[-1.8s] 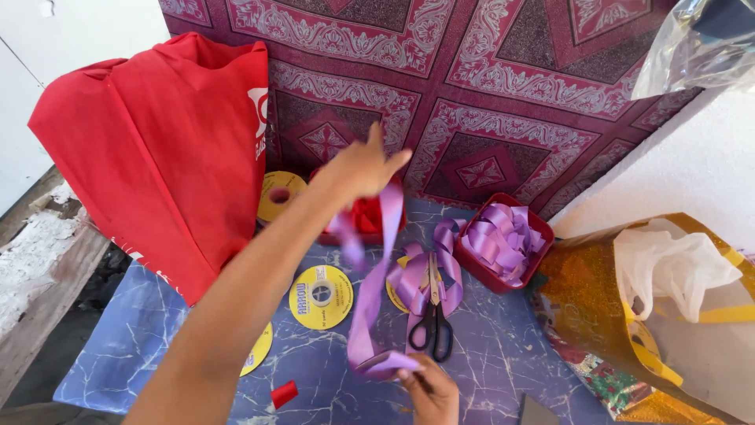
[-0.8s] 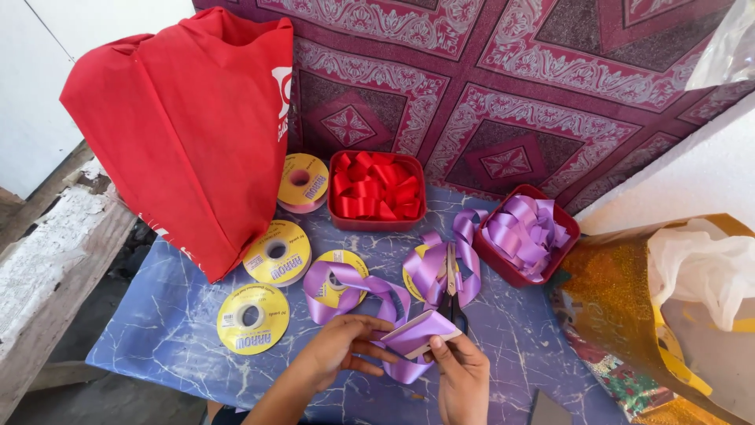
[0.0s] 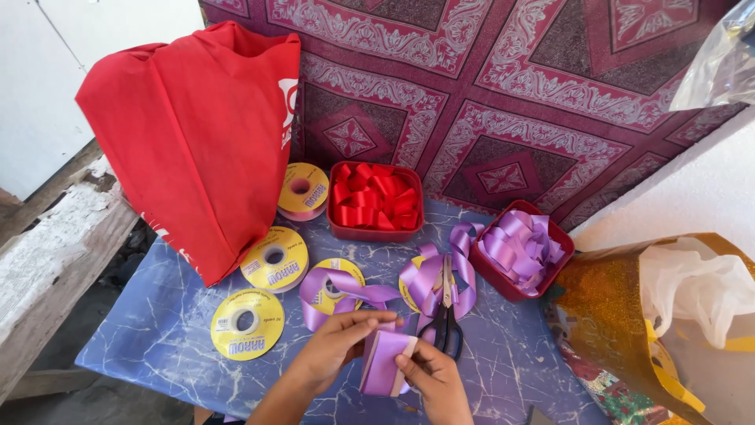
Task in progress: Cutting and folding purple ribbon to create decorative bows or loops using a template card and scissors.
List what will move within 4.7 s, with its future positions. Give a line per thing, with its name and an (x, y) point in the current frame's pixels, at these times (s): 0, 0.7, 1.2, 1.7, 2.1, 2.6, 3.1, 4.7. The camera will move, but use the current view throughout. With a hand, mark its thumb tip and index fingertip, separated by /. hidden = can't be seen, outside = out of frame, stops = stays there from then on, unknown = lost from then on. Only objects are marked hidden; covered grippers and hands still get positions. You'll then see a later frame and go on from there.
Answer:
purple satin ribbon: (383, 360) (388, 383) (403, 386) (410, 386) (402, 399) (409, 354) (404, 346) (450, 363)
notched template card: (399, 366) (407, 391) (424, 395) (429, 395) (425, 408) (428, 355) (424, 352) (458, 376)
left hand: (377, 322)/(395, 316) (387, 357)/(404, 321) (406, 353)/(431, 347) (415, 363)/(448, 340) (408, 358)/(431, 338) (420, 343)/(443, 319) (403, 326)/(420, 301) (560, 89)/(560, 81)
right hand: (397, 357)/(389, 346) (429, 376)/(426, 349) (427, 402)/(419, 400) (445, 375)/(442, 359) (435, 412)/(414, 396) (427, 350)/(418, 357) (433, 365)/(420, 356) (477, 364)/(469, 355)

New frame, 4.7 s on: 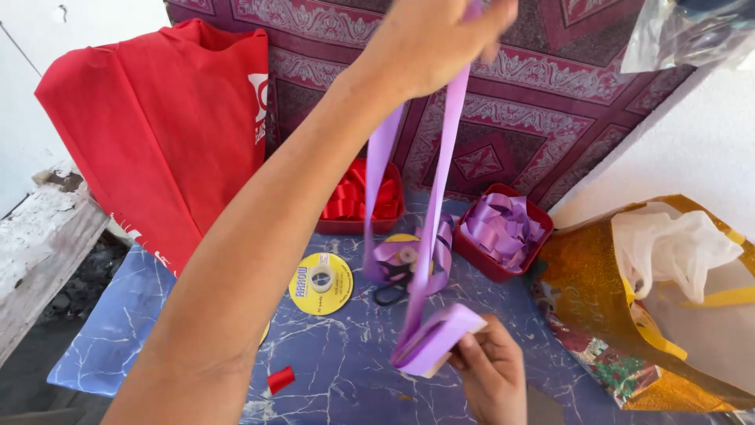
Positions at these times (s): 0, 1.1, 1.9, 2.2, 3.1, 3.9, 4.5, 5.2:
purple satin ribbon: (434, 331) (430, 313) (381, 352) (376, 345) (387, 331) (376, 343) stops
notched template card: (446, 349) (448, 317) (401, 355) (402, 364) (406, 338) (399, 348) (403, 348) (403, 354)
left hand: (510, 41)/(511, 36) (383, 335)/(387, 342) (376, 321)/(387, 294) (373, 316)/(378, 285) (389, 312)/(390, 290) (385, 320)/(397, 290) (377, 296)/(401, 292) (380, 301)/(393, 285)
right hand: (464, 335)/(456, 327) (463, 306)/(456, 303) (410, 332)/(403, 319) (400, 348)/(382, 348) (406, 329)/(411, 310) (397, 342)/(397, 357) (403, 339)/(407, 357) (402, 347)/(389, 341)

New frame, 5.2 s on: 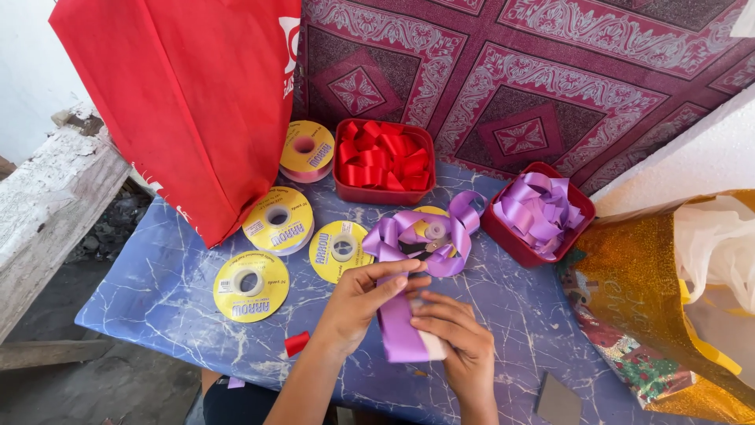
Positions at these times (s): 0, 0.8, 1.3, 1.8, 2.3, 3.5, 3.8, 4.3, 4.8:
purple satin ribbon: (400, 325) (404, 317) (388, 317) (399, 314) (456, 386) (435, 314) (435, 314) (451, 341) (449, 357)
notched template card: (427, 338) (437, 317) (409, 324) (425, 332) (479, 398) (458, 321) (458, 324) (465, 339) (466, 360)
left hand: (407, 281)/(421, 265) (405, 275)/(422, 265) (404, 280)/(416, 260) (397, 273)/(412, 255) (402, 271)/(412, 250) (400, 297)/(408, 287) (403, 306)/(422, 330) (414, 333)/(415, 306) (408, 304)/(400, 279)
right hand: (427, 331)/(412, 323) (429, 327)/(419, 325) (421, 327)/(416, 310) (419, 324)/(409, 316) (502, 395)/(486, 381) (461, 308)/(451, 315) (462, 313)/(450, 320) (478, 330)/(465, 334) (476, 346)/(466, 353)

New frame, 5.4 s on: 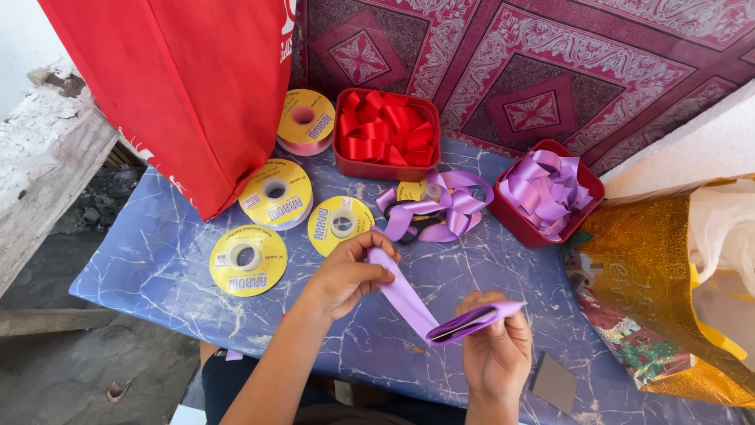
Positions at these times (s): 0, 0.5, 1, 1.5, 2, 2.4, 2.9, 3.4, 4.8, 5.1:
purple satin ribbon: (454, 321) (398, 313) (394, 299) (398, 296) (403, 300) (403, 298) (408, 291) (395, 298) (412, 288) (401, 292)
notched template card: (474, 322) (419, 322) (418, 304) (427, 321) (421, 310) (423, 311) (438, 318) (414, 311) (436, 310) (420, 302)
left hand: (395, 278)/(391, 252) (397, 290)/(431, 226) (393, 272)/(401, 202) (415, 242)/(430, 202) (415, 275)/(464, 213) (412, 268)/(445, 184) (408, 256)/(445, 230) (413, 274)/(437, 245) (426, 242)/(438, 230) (423, 265)/(443, 239)
right hand: (491, 317)/(479, 307) (416, 311)/(403, 306) (427, 309)/(415, 298) (426, 321)/(418, 316) (421, 301)/(418, 293) (438, 306)/(429, 284) (430, 312)/(417, 308) (410, 307)/(404, 331) (436, 302)/(429, 292) (422, 298)/(416, 308)

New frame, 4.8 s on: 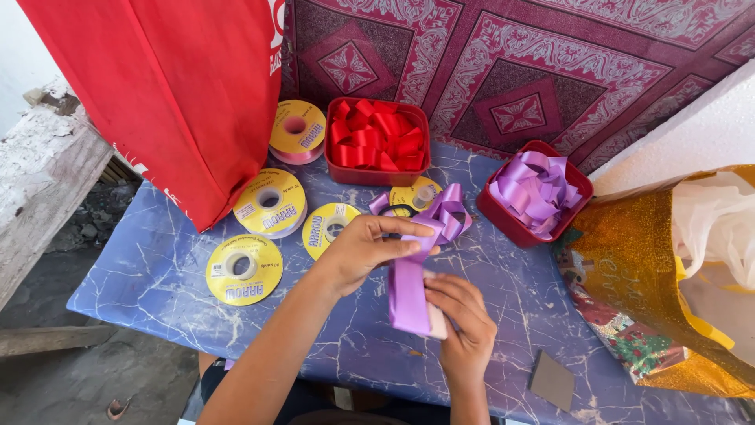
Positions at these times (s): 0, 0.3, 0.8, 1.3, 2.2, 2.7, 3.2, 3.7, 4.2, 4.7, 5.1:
purple satin ribbon: (408, 292) (398, 296) (404, 297) (408, 296) (369, 359) (382, 351) (385, 338) (382, 371) (370, 335) (374, 279) (390, 270)
notched template card: (433, 313) (418, 305) (433, 320) (429, 307) (387, 374) (398, 363) (402, 352) (394, 389) (386, 349) (393, 288) (409, 282)
black-handled scissors: (410, 216) (410, 216) (410, 216) (410, 216) (410, 216) (410, 216) (410, 216) (409, 231) (445, 201) (464, 304) (473, 309)
left hand: (421, 246)/(432, 233) (418, 269)/(437, 242) (412, 253)/(425, 230) (424, 275)/(439, 247) (388, 332)/(395, 329) (391, 325)/(415, 284) (395, 316)/(415, 299) (397, 347)/(420, 334) (380, 314)/(400, 292) (382, 262)/(404, 237) (398, 257)/(420, 228)
right hand: (433, 305)/(425, 295) (420, 301)/(414, 312) (427, 313)/(416, 298) (430, 299)/(425, 319) (455, 273)/(474, 260) (404, 310)/(399, 295) (416, 277)/(435, 271) (415, 230)/(403, 223) (454, 220)/(461, 194) (478, 347)/(489, 338) (466, 352)/(484, 336)

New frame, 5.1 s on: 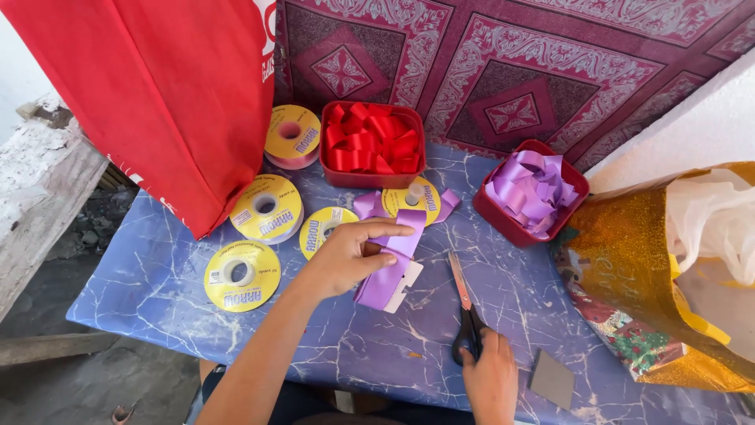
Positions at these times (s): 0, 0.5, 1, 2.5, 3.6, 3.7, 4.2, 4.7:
purple satin ribbon: (383, 274) (385, 278) (393, 294) (401, 319) (399, 281) (398, 282) (402, 274) (386, 261)
notched template card: (402, 286) (403, 292) (409, 314) (419, 345) (418, 285) (419, 287) (423, 248) (423, 248)
black-handled scissors: (467, 311) (496, 310) (483, 318) (464, 315) (481, 267) stops
left hand: (391, 261)/(412, 231) (395, 261)/(416, 232) (406, 279)/(434, 245) (422, 305)/(446, 266) (404, 260)/(409, 232) (404, 259)/(408, 232) (406, 254)/(404, 223) (395, 255)/(400, 260)
right hand: (464, 353)/(481, 336) (501, 355)/(490, 326) (496, 357)/(492, 332) (487, 364)/(490, 340) (423, 293)/(425, 282) (419, 290)/(421, 283) (403, 286)/(406, 277) (423, 277)/(423, 275)

